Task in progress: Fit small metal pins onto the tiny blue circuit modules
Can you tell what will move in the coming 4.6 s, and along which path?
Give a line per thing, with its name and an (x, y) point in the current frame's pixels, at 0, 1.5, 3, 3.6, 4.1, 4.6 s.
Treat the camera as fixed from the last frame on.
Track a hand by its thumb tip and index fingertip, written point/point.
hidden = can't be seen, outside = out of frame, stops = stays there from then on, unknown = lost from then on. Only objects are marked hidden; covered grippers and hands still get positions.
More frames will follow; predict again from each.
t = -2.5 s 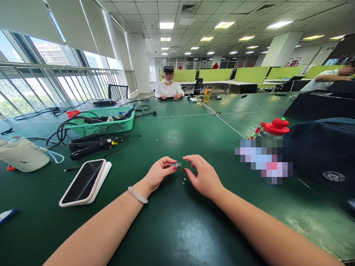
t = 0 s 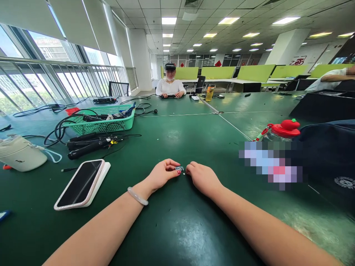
left hand: (182, 173)/(179, 167) (185, 178)/(180, 171) (126, 161)/(131, 158) (128, 162)/(131, 160) (134, 155)/(133, 156) (150, 159)/(151, 161)
right hand: (191, 171)/(190, 174) (187, 175)/(183, 170) (188, 176)/(190, 182) stops

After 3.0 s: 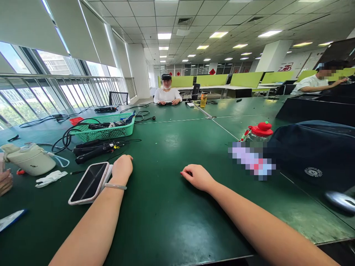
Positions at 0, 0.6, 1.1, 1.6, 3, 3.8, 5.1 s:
left hand: (129, 163)/(132, 161) (131, 164)/(133, 162) (136, 158)/(134, 158) (150, 160)/(151, 163) (177, 171)/(176, 178) (169, 167)/(172, 163) (181, 174)/(180, 162)
right hand: (182, 173)/(185, 178) (183, 173)/(184, 179) (183, 173)/(184, 179) (182, 175)/(183, 179) (181, 180)/(176, 172) (178, 179)/(177, 181) (181, 171)/(179, 172)

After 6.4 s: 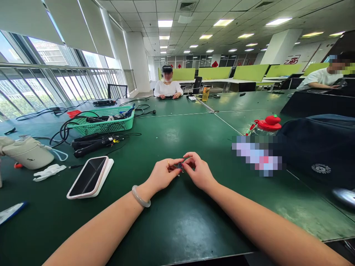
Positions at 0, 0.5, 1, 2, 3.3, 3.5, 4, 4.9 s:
tiny blue circuit module: (180, 166) (180, 165) (171, 161) (176, 165) (175, 166) (177, 167) (177, 167) (172, 162)
left hand: (181, 170)/(184, 159) (181, 172)/(185, 163) (173, 165)/(174, 158) (181, 172)/(181, 166) (177, 170)/(176, 164) (180, 173)/(180, 166) (180, 172)/(180, 166) (174, 166)/(173, 160)
right hand: (184, 163)/(184, 158) (183, 165)/(182, 158) (183, 171)/(185, 172) (181, 167)/(180, 169) (183, 167)/(182, 170) (182, 166)/(180, 168) (182, 166)/(180, 168) (177, 177)/(175, 177)

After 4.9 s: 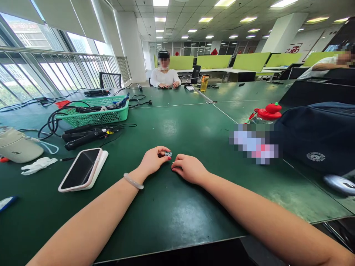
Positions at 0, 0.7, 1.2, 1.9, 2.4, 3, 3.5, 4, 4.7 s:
tiny blue circuit module: (169, 154) (173, 154) (173, 155) (167, 149) (169, 151) (170, 152) (170, 154) (170, 155) (175, 162)
left hand: (171, 158)/(170, 153) (178, 158)/(176, 153) (175, 156)/(174, 152) (170, 149)/(168, 147) (171, 151)/(169, 148) (173, 153)/(170, 150) (175, 158)/(172, 152) (175, 160)/(172, 153) (178, 168)/(175, 161)
right hand: (173, 169)/(171, 169) (177, 156)/(176, 156) (179, 156)/(176, 156) (175, 167)/(175, 163) (182, 164)/(178, 165) (181, 165)/(178, 166) (183, 165)/(183, 168) (182, 165)/(182, 167) (182, 160)/(180, 162)

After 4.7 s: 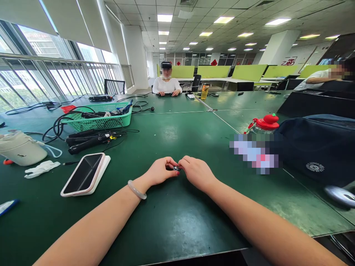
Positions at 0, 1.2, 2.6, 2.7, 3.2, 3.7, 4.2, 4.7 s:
left hand: (180, 174)/(177, 168) (179, 168)/(178, 162) (129, 152)/(129, 150) (130, 150)/(127, 147) (145, 153)/(145, 155) (176, 164)/(173, 169) (175, 161)/(177, 159) (174, 159)/(173, 152)

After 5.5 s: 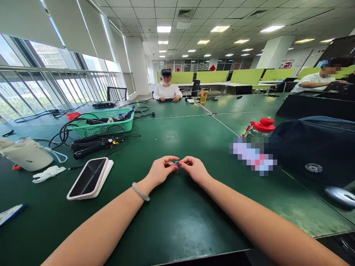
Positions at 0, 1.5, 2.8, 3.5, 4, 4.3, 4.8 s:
tiny blue circuit module: (177, 163) (171, 166) (174, 168) (176, 169) (170, 164) (174, 167) (175, 169)
left hand: (178, 168)/(178, 160) (173, 169)/(175, 164) (176, 171)/(176, 167) (178, 174)/(177, 168) (171, 168)/(171, 163) (176, 171)/(176, 166) (178, 174)/(178, 168)
right hand: (178, 164)/(181, 166) (181, 173)/(181, 174) (183, 174)/(184, 175) (179, 169)/(177, 171) (175, 175)/(176, 176) (179, 168)/(178, 170) (179, 170)/(180, 169)

